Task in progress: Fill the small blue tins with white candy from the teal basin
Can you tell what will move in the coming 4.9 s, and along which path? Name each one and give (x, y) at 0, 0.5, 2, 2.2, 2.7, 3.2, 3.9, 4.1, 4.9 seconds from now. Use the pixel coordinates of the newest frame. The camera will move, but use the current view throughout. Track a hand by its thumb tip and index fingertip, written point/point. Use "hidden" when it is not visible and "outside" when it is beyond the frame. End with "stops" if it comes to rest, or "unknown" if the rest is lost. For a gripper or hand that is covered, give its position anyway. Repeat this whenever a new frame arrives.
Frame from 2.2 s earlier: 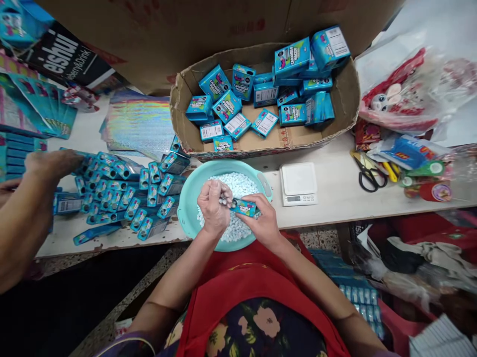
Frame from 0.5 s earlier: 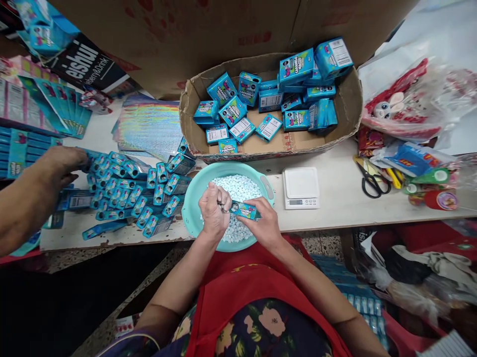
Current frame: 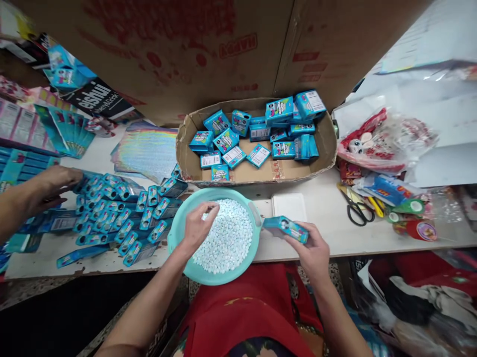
small blue candy tin: (285, 229) (298, 209) stops
small blue candy tin: (258, 156) (263, 154) (262, 251) (249, 242) (230, 240) (234, 236) (235, 239) (232, 238) (241, 240)
left hand: (219, 208)/(219, 208) (266, 168)/(259, 147) (231, 228)/(228, 229) (219, 220)/(218, 225) (212, 210)/(213, 217) (215, 209)/(215, 216) (218, 209)/(222, 220) (217, 212)/(223, 223) (238, 226)/(235, 227)
right hand: (285, 234)/(293, 223) (309, 220)/(326, 210) (258, 254)/(265, 241) (243, 247)/(252, 233) (224, 241)/(227, 230) (228, 239)/(231, 229) (229, 241)/(232, 231) (228, 241)/(231, 231) (236, 246)/(242, 233)

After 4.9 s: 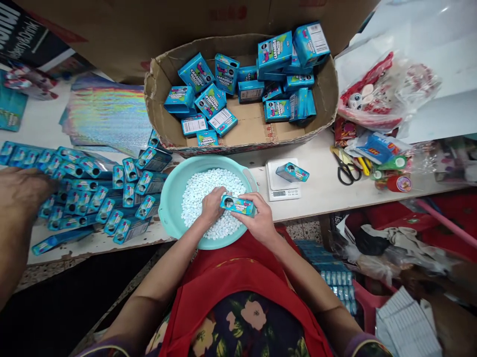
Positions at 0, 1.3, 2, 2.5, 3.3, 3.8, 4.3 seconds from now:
small blue candy tin: (292, 173) (292, 173) (292, 173) (292, 173) (295, 173) (263, 200) (246, 197)
small blue candy tin: (238, 205) (226, 205) (223, 204) (225, 205) (269, 210) hidden hidden
left hand: (232, 195)/(229, 196) (199, 175)/(202, 187) (197, 180)/(203, 188) (191, 178)/(197, 185) (287, 178)/(296, 166) (227, 172)/(244, 169) (220, 173)/(226, 178)
right hand: (233, 211)/(238, 199) (219, 211)/(222, 199) (217, 210)/(222, 197) (219, 213)/(225, 198) (265, 215)/(271, 207) (263, 207)/(267, 190) (243, 206)/(247, 192)

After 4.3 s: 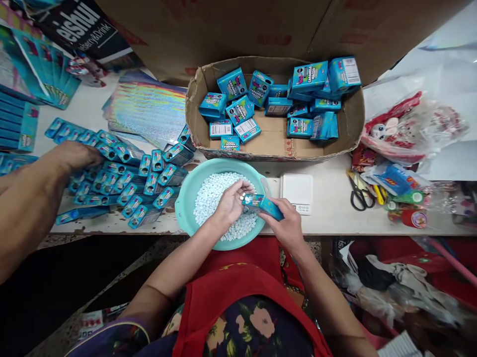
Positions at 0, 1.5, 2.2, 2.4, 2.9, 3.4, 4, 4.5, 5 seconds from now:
small blue candy tin: (262, 205) (305, 192) (305, 192) (305, 192) (285, 198) (158, 224) (157, 212) stops
small blue candy tin: hidden (279, 220) (279, 220) (279, 220) (279, 220) (279, 220) (310, 193) (304, 190) (304, 190)
left hand: (243, 178)/(247, 183) (262, 193)/(258, 189) (267, 192)/(265, 187) (269, 192)/(266, 189) (274, 202)/(284, 183) (165, 228)/(150, 225) (217, 211)/(217, 205) (238, 193)/(234, 198) (241, 200)/(244, 200)
right hand: (260, 214)/(265, 200) (306, 204)/(321, 192) (312, 224)/(314, 222) (315, 218)/(319, 215) (284, 200)/(287, 186) (284, 230)/(295, 212) (307, 196)/(315, 189) (328, 219)/(335, 215) (312, 220)/(314, 216)

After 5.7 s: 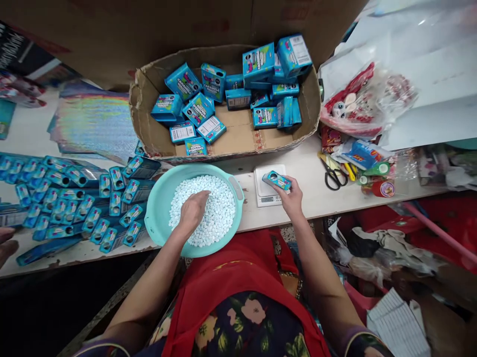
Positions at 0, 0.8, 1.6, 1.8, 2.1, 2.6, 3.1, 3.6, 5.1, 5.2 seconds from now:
small blue candy tin: (277, 181) (225, 215) (139, 231) (134, 231) stops
small blue candy tin: (294, 53) (294, 53) (294, 53) (294, 53) (294, 53) (272, 65) (242, 157) (228, 201) (212, 217) (212, 217)
left hand: (207, 196)/(210, 192) (215, 219)/(218, 202) (145, 234)/(127, 237) (141, 238)/(111, 239) (184, 213)/(171, 206) (189, 204)/(175, 203) (203, 197)/(197, 187) (212, 207)/(213, 196) (186, 189)/(190, 198) (184, 189)/(190, 198)
right hand: (275, 185)/(283, 174) (220, 224)/(220, 207) (234, 203)/(240, 209) (244, 194)/(251, 185) (288, 101)/(301, 82) (262, 78)/(278, 54) (240, 180)/(234, 139) (227, 207)/(240, 193) (201, 223)/(207, 211) (202, 222)/(207, 211)

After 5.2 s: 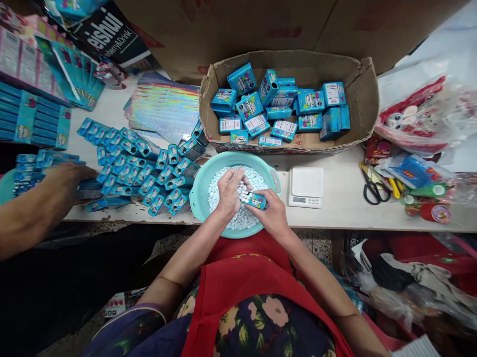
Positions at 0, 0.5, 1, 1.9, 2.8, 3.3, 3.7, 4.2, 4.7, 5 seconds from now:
left hand: (244, 168)/(244, 178) (240, 172)/(241, 180) (246, 177)/(252, 185) (240, 183)/(239, 188) (234, 176)/(234, 186) (240, 175)/(241, 183) (238, 170)/(240, 178) (217, 172)/(227, 173) (246, 191)/(242, 197) (235, 178)/(236, 185)
right hand: (247, 204)/(252, 195) (245, 205)/(250, 196) (246, 204)/(252, 194) (257, 204)/(264, 195) (240, 210)/(246, 199) (244, 207)/(251, 197) (240, 208)/(244, 199) (243, 204)/(251, 192) (258, 202)/(265, 192) (246, 205)/(251, 195)

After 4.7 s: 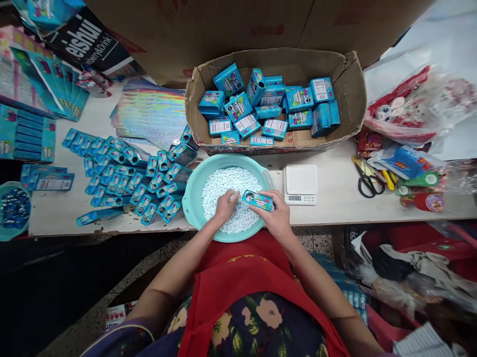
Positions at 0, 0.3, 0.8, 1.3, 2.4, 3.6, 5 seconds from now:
small blue candy tin: (257, 200) (247, 204) (244, 201) (250, 194) (310, 175) stops
small blue candy tin: (268, 112) (268, 112) (268, 112) (268, 112) (268, 112) (269, 197) (249, 201)
left hand: (240, 193)/(236, 199) (224, 182)/(227, 189) (220, 172)/(219, 180) (228, 183)/(228, 182) (262, 119)/(264, 102) (260, 201)/(263, 187) (231, 183)/(231, 186)
right hand: (251, 204)/(258, 193) (239, 207)/(244, 197) (238, 206)/(244, 195) (243, 203)/(250, 189) (315, 183)/(335, 172) (294, 209)/(321, 183) (243, 206)/(249, 197)

